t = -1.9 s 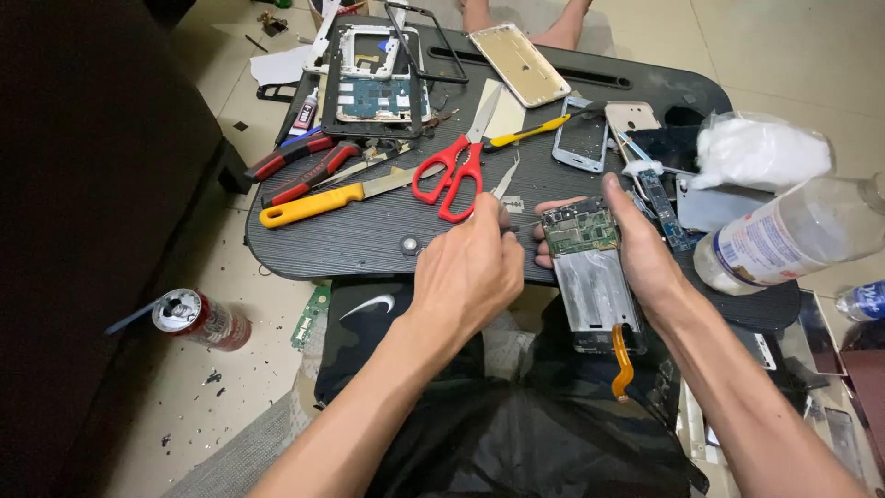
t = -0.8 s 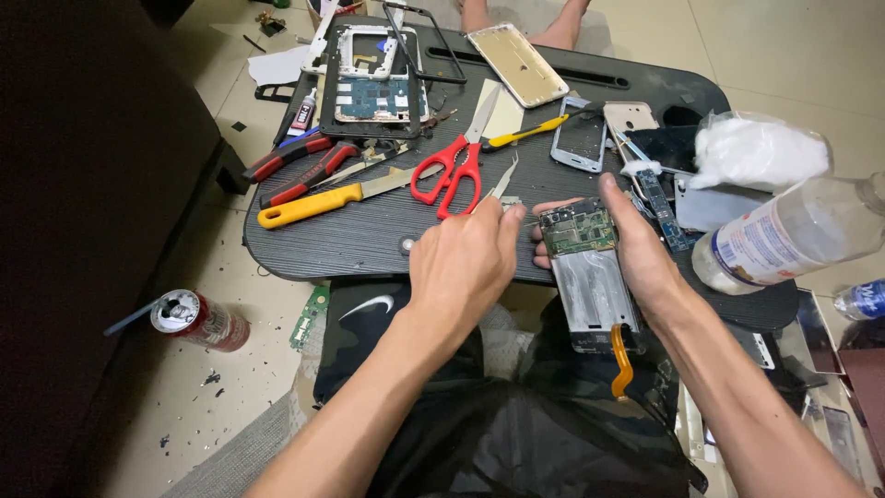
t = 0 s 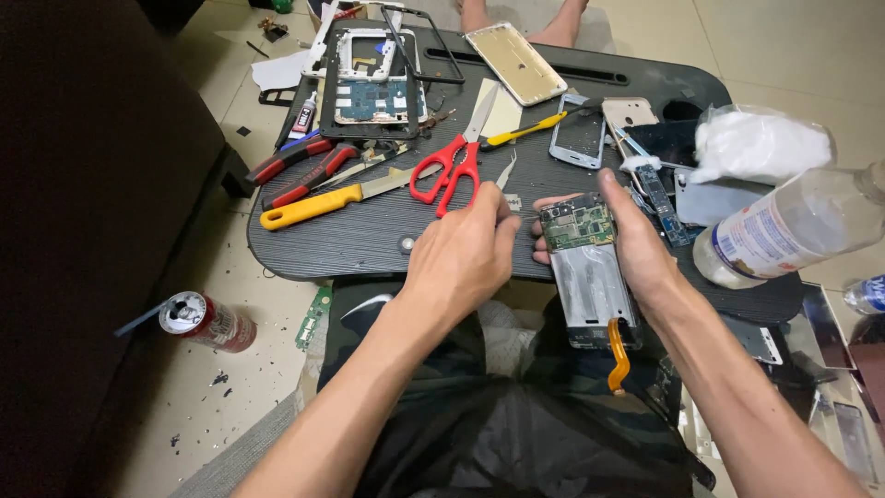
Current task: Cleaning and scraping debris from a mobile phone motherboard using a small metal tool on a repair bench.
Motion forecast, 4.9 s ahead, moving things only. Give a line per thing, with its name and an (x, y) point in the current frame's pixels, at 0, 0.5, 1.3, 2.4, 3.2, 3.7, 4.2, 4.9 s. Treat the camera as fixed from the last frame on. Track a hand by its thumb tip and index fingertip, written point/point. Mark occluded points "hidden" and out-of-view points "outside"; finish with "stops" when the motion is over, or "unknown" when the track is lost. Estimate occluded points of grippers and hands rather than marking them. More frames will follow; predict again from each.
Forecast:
left hand: (505, 225)/(496, 218) (510, 222)/(496, 218) (509, 213)/(492, 235) (510, 206)/(490, 233) (509, 209)/(491, 230) (510, 213)/(498, 234) (510, 213)/(494, 232) (516, 219)/(520, 210)
right hand: (612, 170)/(543, 202) (613, 171)/(544, 203) (609, 171)/(540, 205) (614, 170)/(543, 204) (613, 171)/(541, 202) (612, 171)/(542, 202) (616, 168)/(544, 200) (638, 169)/(571, 187)

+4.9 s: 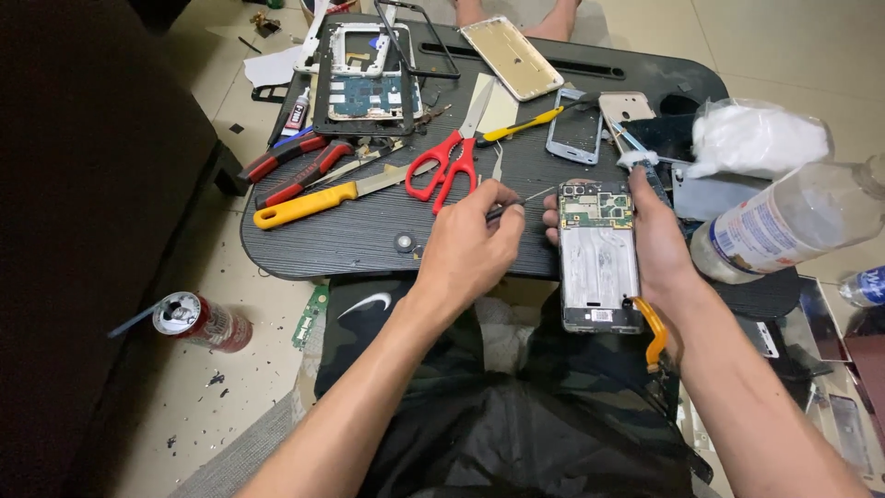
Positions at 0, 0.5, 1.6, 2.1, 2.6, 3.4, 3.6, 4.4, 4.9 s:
thin dark precision screwdriver: (509, 206) (507, 214) (511, 215) (511, 216) (510, 218) (530, 218) (523, 217) (529, 224) (523, 210)
left hand: (513, 214)/(517, 206) (512, 217)/(521, 209) (517, 222)/(525, 210) (518, 223)/(524, 211) (517, 224)/(523, 209) (522, 215)/(504, 238) (512, 228)/(507, 215) (520, 228)/(505, 234) (513, 216)/(510, 228)
right hand: (635, 163)/(568, 182) (637, 165)/(568, 183) (632, 159)/(554, 189) (630, 159)/(551, 189) (629, 160)/(550, 190) (605, 157)/(538, 194) (604, 157)/(539, 192) (598, 162)/(538, 195) (629, 154)/(556, 182)

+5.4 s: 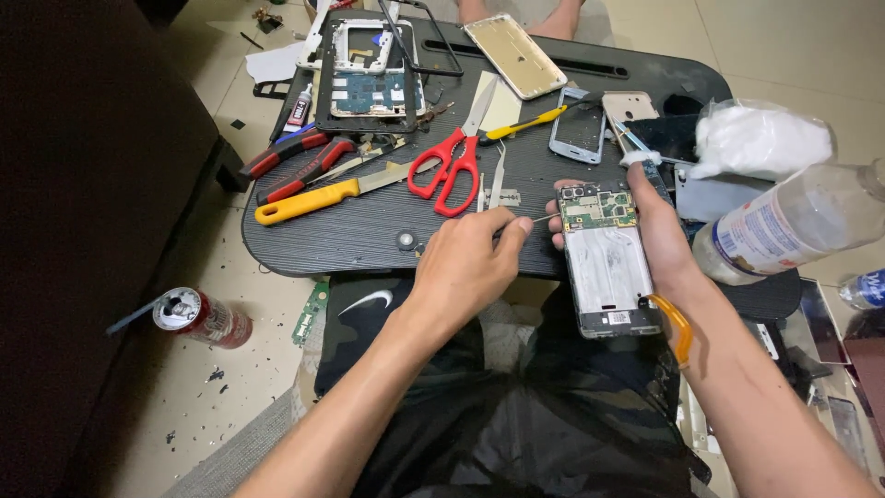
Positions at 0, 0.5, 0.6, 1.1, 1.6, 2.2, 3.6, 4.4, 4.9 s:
opened phone with green motherboard and orange flex cable: (606, 260) (612, 261) (612, 262) (610, 261) (605, 260) (562, 253) (562, 257) (566, 248) (567, 248)
left hand: (517, 224)/(519, 241) (519, 227)/(523, 242) (519, 228)/(525, 245) (516, 228)/(520, 247) (518, 228)/(523, 246) (530, 238)/(513, 254) (526, 245)/(516, 244) (536, 229)/(515, 254) (534, 230)/(510, 251)
right hand: (638, 157)/(562, 183) (642, 158)/(566, 182) (642, 157)/(566, 183) (632, 161)/(568, 183) (589, 182)/(587, 190) (589, 182)/(572, 174) (588, 193)/(568, 186) (599, 185)/(582, 163) (604, 216)/(583, 164)

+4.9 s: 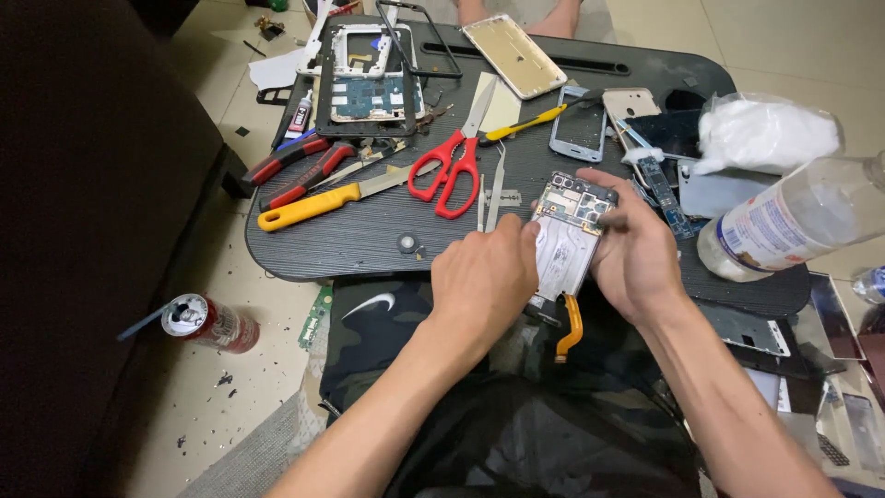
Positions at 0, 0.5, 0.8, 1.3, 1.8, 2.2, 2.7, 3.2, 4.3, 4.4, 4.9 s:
opened phone with green motherboard and orange flex cable: (566, 246) (567, 248) (568, 248) (566, 247) (568, 246) (573, 241) (614, 240) stops
left hand: (532, 229)/(508, 251) (533, 231)/(509, 255) (533, 231)/(509, 255) (532, 230)/(507, 254) (533, 229)/(509, 252) (533, 226)/(514, 247) (529, 222)/(512, 223) (530, 216)/(523, 224) (528, 215)/(511, 226) (525, 228)/(513, 227) (522, 208)/(541, 244)
right hand: (601, 213)/(579, 161) (607, 207)/(579, 170) (604, 208)/(577, 171) (622, 217)/(576, 166) (636, 204)/(575, 169) (632, 172)/(569, 148) (635, 145)/(563, 168) (628, 153)/(560, 180) (625, 153)/(559, 179) (620, 152)/(558, 178) (608, 158)/(553, 186)

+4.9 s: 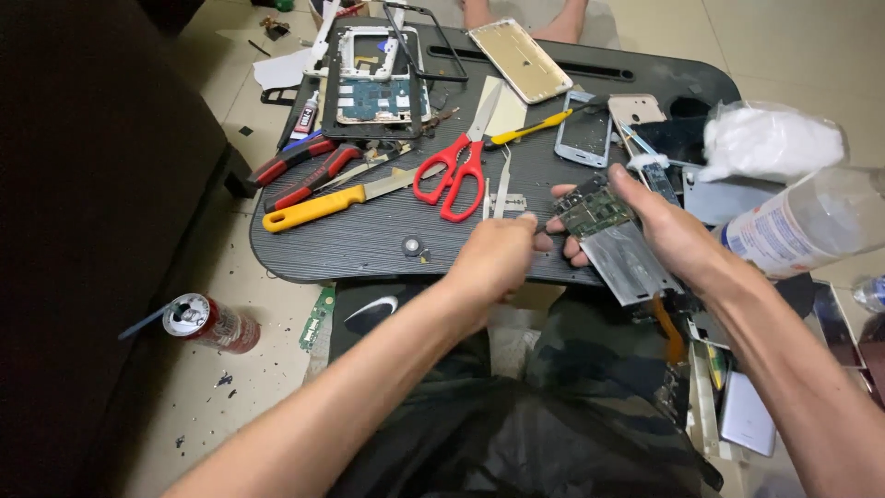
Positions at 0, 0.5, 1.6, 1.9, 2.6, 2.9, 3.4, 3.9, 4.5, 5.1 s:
thin dark precision screwdriver: (542, 232) (544, 218) (543, 221) (542, 222) (539, 224) (537, 225) (535, 227) (549, 219) (530, 223) (530, 219)
left hand: (528, 214)/(546, 250) (546, 224)/(525, 230) (555, 225)/(518, 222) (547, 214)/(525, 235) (543, 213)/(526, 236) (531, 235)/(514, 221) (545, 219)/(509, 215) (534, 215)/(516, 239) (542, 216)/(522, 233) (534, 221)/(519, 226)
right hand: (615, 166)/(559, 193) (622, 161)/(562, 188) (622, 165)/(564, 189) (623, 163)/(563, 189) (623, 163)/(563, 187) (622, 164)/(563, 187) (617, 165)/(560, 188) (620, 165)/(562, 190) (618, 166)/(559, 191) (641, 164)/(574, 186)

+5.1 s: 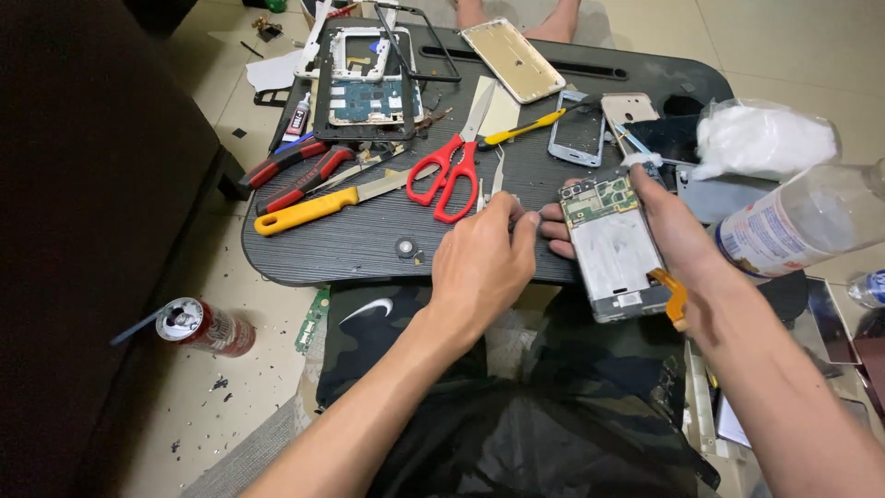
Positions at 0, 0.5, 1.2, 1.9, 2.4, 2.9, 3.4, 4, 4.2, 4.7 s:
thin dark precision screwdriver: (523, 219) (527, 218) (365, 162) (352, 171) stops
razor blade: (498, 201) (498, 201) (498, 201) (498, 201) (502, 203) (520, 231) (534, 265) (550, 264) (548, 251) (544, 220)
curved metal tweezers: (496, 178) (496, 178) (496, 178) (511, 169) (507, 150) (495, 174) stops
left hand: (527, 220)/(512, 225) (532, 225)/(516, 225) (434, 187)/(430, 165) (483, 196)/(479, 172) (498, 211)/(484, 192) (504, 230)/(493, 223) (513, 283)/(520, 265) (538, 270)/(549, 263) (550, 284)/(561, 280) (538, 231)/(538, 217)
right hand: (634, 162)/(567, 184) (641, 180)/(571, 190) (660, 171)/(591, 177) (665, 175)/(591, 181) (660, 180)/(587, 185) (661, 179)/(585, 185) (662, 178)/(585, 185) (658, 180)/(584, 187) (657, 181)/(585, 185) (668, 172)/(587, 182)

